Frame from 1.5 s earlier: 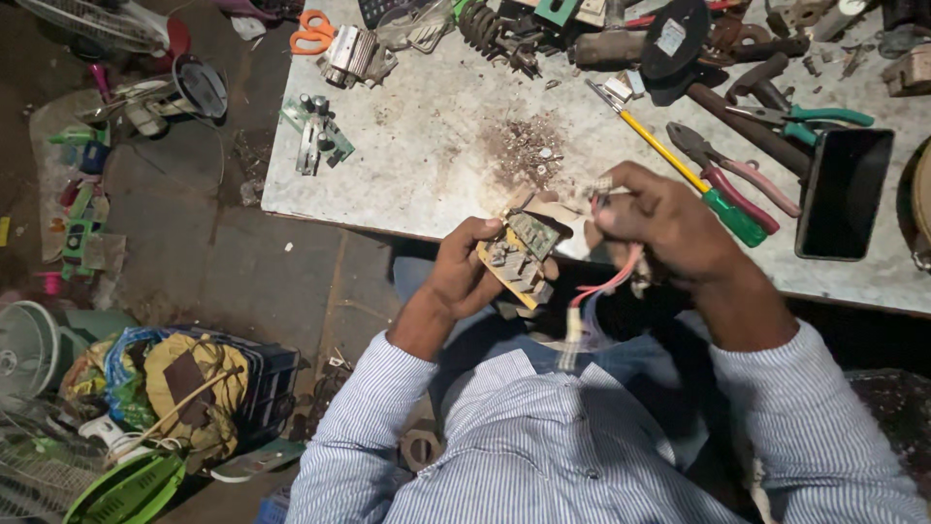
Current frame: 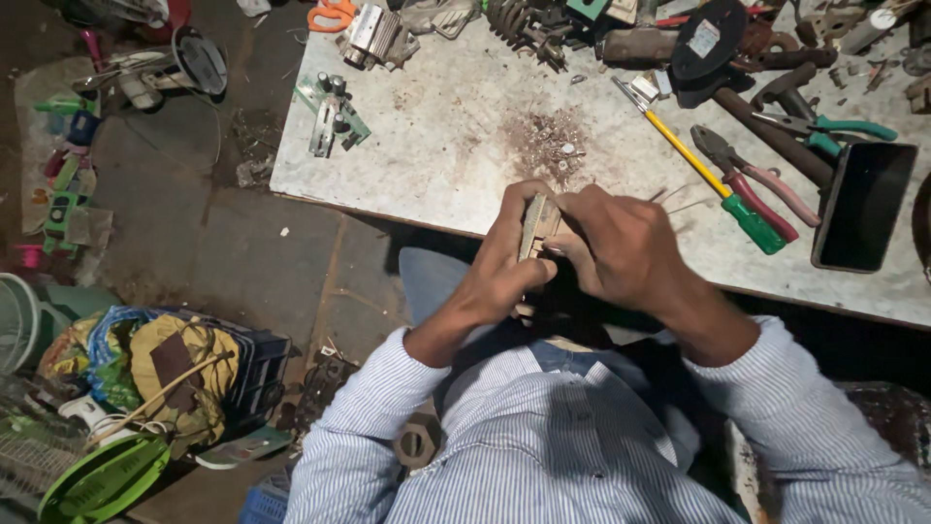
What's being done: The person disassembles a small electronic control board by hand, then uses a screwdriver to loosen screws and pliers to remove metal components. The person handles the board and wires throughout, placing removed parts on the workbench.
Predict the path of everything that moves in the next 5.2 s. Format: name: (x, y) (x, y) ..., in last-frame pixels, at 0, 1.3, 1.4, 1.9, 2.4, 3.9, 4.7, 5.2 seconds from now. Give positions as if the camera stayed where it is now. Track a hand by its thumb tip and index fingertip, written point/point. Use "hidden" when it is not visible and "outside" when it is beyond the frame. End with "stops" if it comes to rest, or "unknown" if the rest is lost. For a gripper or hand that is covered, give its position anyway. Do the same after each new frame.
yellow circuit board: (537, 233) (502, 243) (490, 223) (446, 236) (449, 239) (451, 245) (455, 248) (492, 232)
wire bundle with ribbon cable: hidden hidden (549, 242) (597, 256) (607, 260) (636, 165) (467, 115) (467, 115)
left hand: (540, 273)/(547, 195) (494, 270)/(498, 204) (470, 240)/(453, 188) (426, 239)/(455, 182) (432, 246)/(472, 187) (412, 229)/(462, 193) (440, 251)/(459, 226) (482, 236)/(491, 209)
right hand: (551, 238)/(561, 200) (532, 246)/(539, 213) (531, 245)/(543, 215) (639, 175)/(590, 176) (652, 172)/(604, 174) (724, 107)/(692, 98) (593, 70)/(597, 50) (734, 223)/(747, 197)

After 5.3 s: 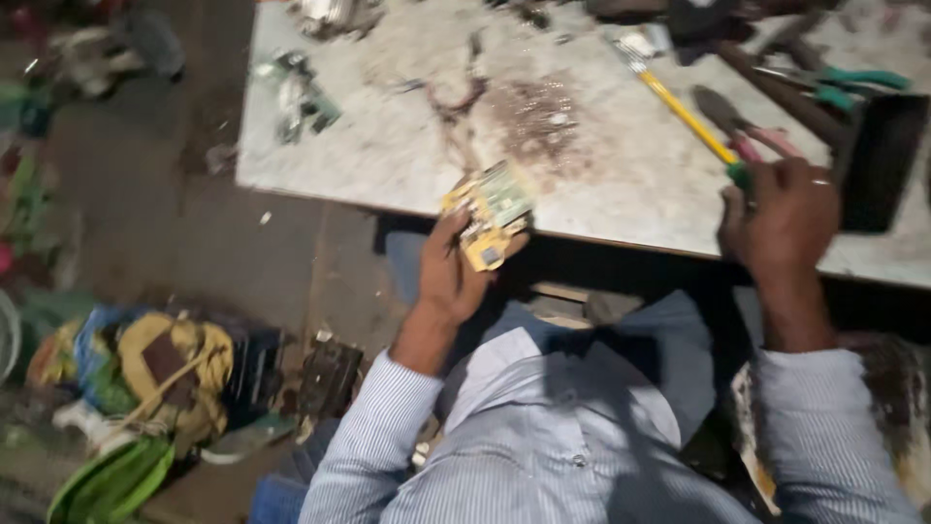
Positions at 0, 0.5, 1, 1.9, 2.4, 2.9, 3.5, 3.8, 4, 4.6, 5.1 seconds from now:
yellow circuit board: (489, 213) (475, 203) (462, 186) (438, 166) (430, 163) (419, 168) (414, 162) (400, 159) (406, 165) (500, 147) (542, 154)
yellow screwdriver with green handle: (706, 137) (690, 152) (654, 258) (576, 293) (579, 294) (560, 307) (561, 312) (557, 304) (563, 295) (609, 290) (640, 298)
left hand: (449, 221)/(468, 187) (420, 194)/(448, 154) (403, 176)/(433, 142) (392, 154)/(412, 116) (404, 152)/(404, 116) (406, 165)/(395, 110) (402, 175)/(392, 120) (395, 172)/(383, 123) (396, 165)/(384, 121) (447, 124)/(488, 99) (500, 123)/(535, 100)
right hand: (730, 199)/(743, 173) (739, 202)/(742, 196) (694, 298)/(699, 266) (638, 336)/(631, 313) (643, 335)/(642, 333) (654, 328)/(615, 364) (630, 348)/(609, 359) (618, 347)/(611, 350) (624, 350)/(624, 323) (682, 317)/(641, 326) (704, 333)/(664, 344)

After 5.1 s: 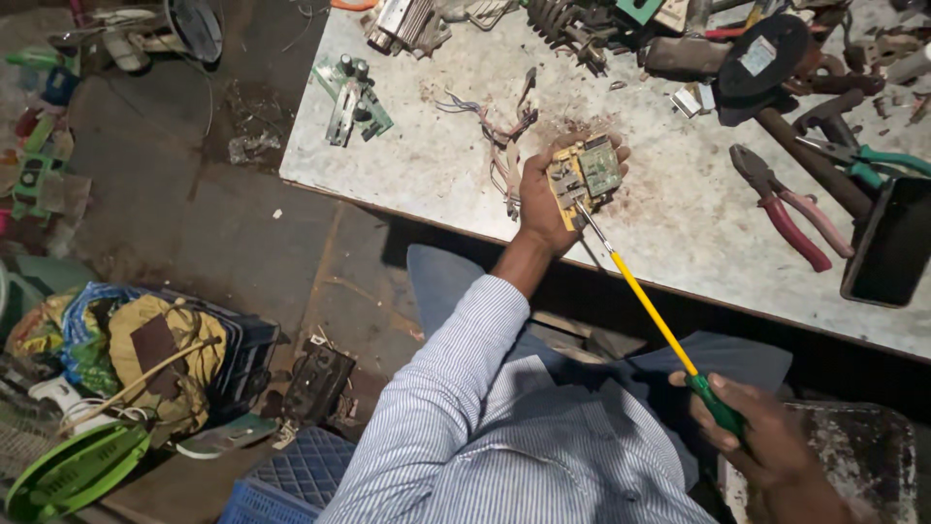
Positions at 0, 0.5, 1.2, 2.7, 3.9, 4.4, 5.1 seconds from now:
yellow screwdriver with green handle: (666, 332) (665, 321) (657, 326) (654, 332) (673, 317) (680, 306) (683, 295)
left hand: (548, 144)/(586, 126) (548, 141)/(580, 135) (533, 138)/(591, 134) (530, 145)/(577, 134) (533, 148)/(567, 137) stops
right hand: (720, 374)/(677, 380) (688, 371)/(704, 353) (684, 377)/(687, 353) (675, 379)/(683, 357) (687, 353)/(720, 345) (695, 331)/(710, 328) (694, 316)/(711, 310)

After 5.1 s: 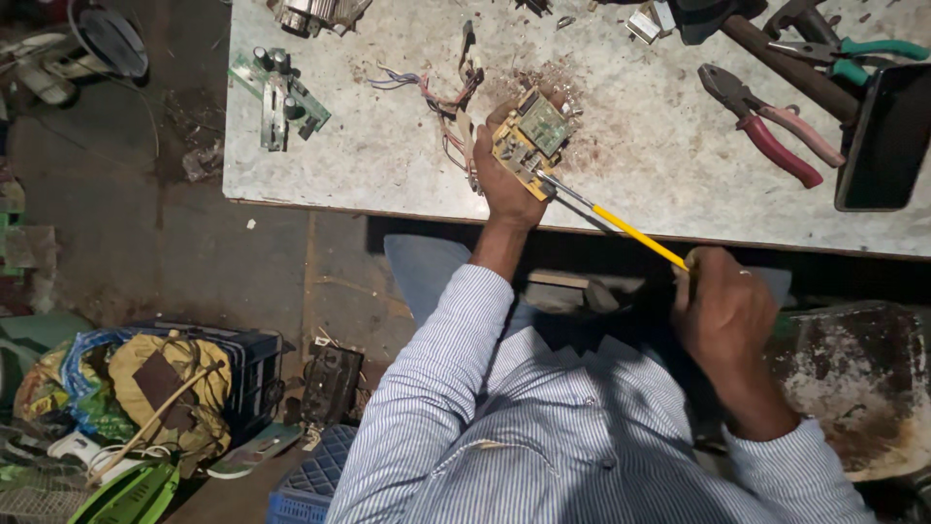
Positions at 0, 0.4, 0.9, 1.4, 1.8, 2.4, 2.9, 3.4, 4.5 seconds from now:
yellow circuit board: (531, 138) (529, 136) (528, 136) (521, 130) (509, 122) (508, 125) (509, 124) (494, 128) (489, 146)
yellow screwdriver with green handle: (662, 250) (662, 251) (658, 248) (644, 245) (635, 237) (651, 226) (658, 219) (673, 174) (595, 170)
left hand: (479, 123)/(514, 101) (481, 121)/(517, 99) (490, 116)/(513, 95) (476, 112)/(506, 88) (469, 108)/(497, 81) (470, 107)/(495, 81) (467, 110)/(492, 82) (454, 125)/(465, 89) (445, 157)/(471, 76)
right hand: (675, 270)/(692, 261) (666, 261)/(681, 256) (655, 254)/(669, 250) (634, 249)/(650, 239) (629, 239)/(634, 232) (629, 221)/(640, 212) (627, 211)/(635, 196) (657, 168)/(657, 153) (609, 212)/(614, 190)

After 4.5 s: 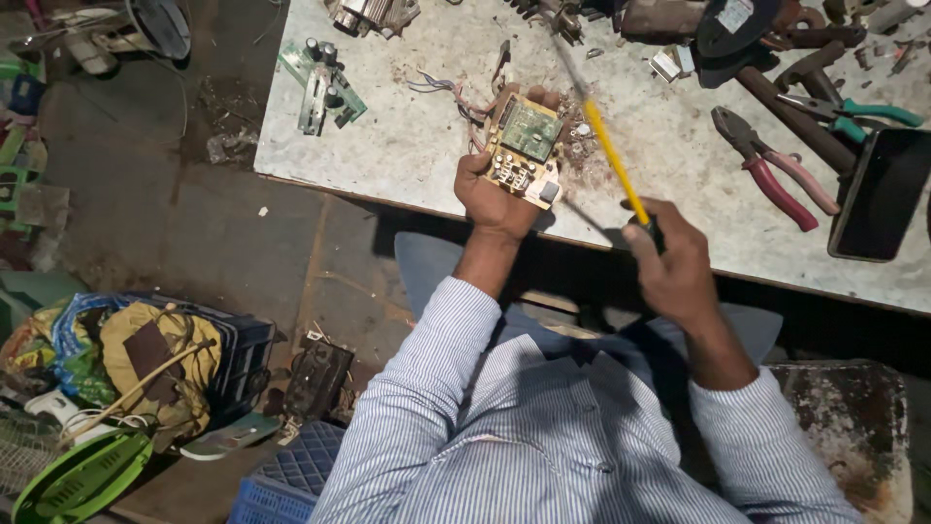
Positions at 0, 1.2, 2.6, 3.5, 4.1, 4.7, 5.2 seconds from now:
yellow circuit board: (525, 150) (557, 154) (555, 170) (582, 193) (575, 191) (564, 179) (595, 166)
yellow screwdriver with green handle: (626, 182) (681, 149) stops
red-handled pliers: (767, 163) (774, 154) (598, 268) (613, 276) (610, 281) (588, 296) (612, 270)
small silver heat sink: hidden hidden (573, 187) (590, 203) (600, 214) (583, 226) (620, 203)
left hand: (483, 155)/(517, 83) (548, 182)/(547, 136) (509, 181)/(550, 140) (610, 211)/(593, 170) (604, 198)/(579, 189) (592, 213)/(581, 189) (611, 155)/(605, 153)
right hand: (631, 227)/(638, 207) (765, 189)/(791, 154) (605, 309)/(568, 307) (619, 311)/(586, 322) (595, 317)/(580, 325) (595, 336)/(563, 341) (608, 321)/(576, 311)

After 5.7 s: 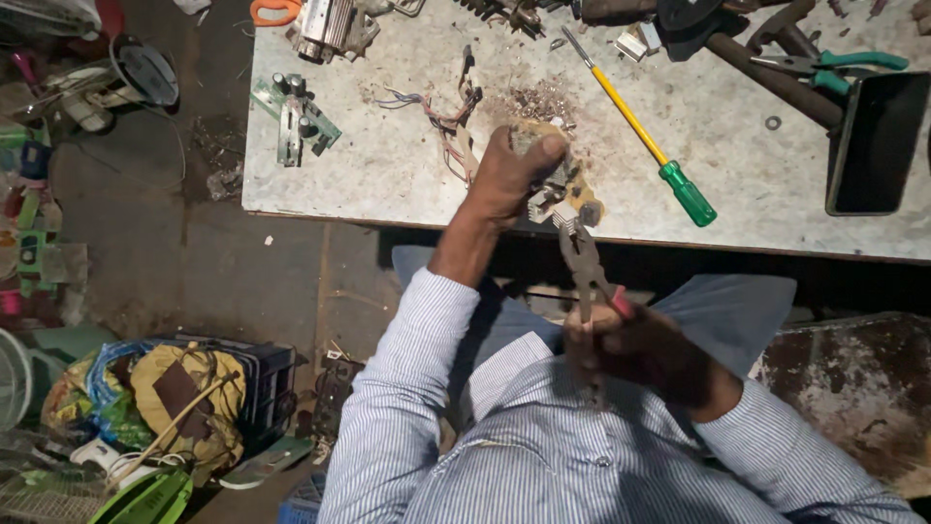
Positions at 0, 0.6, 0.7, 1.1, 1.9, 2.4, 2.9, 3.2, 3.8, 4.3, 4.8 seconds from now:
yellow circuit board: (557, 175) (552, 179) (557, 174) (551, 206) (629, 246) (564, 157) (509, 170) (488, 205) (489, 249) (510, 211) (495, 212)
red-handled pliers: (589, 284) (586, 277) (587, 276) (603, 317) (681, 343) (639, 319) (664, 203) (691, 190) (729, 135) (718, 120) (698, 122)
small silver heat sink: (561, 215) (562, 228) (562, 230) (563, 239) (622, 274) (556, 284) (623, 135) (624, 146) stops
left hand: (565, 140)/(563, 141) (587, 191)/(559, 185) (581, 177)/(555, 175) (573, 201)/(565, 195) (602, 172)/(620, 185) (563, 107)/(557, 105) (476, 121)/(493, 127) (451, 169)/(471, 166) (430, 231)/(472, 215) (457, 214)/(485, 195) (463, 197)/(500, 181)
right hand: (612, 337)/(578, 332) (603, 325)/(569, 335) (594, 329)/(569, 335) (618, 372)/(598, 381) (723, 398)/(668, 390) (646, 342)/(643, 324) (656, 229)/(660, 238) (684, 214)/(678, 229) (707, 161)/(745, 140) (707, 139)/(737, 125) (686, 153)/(721, 127)

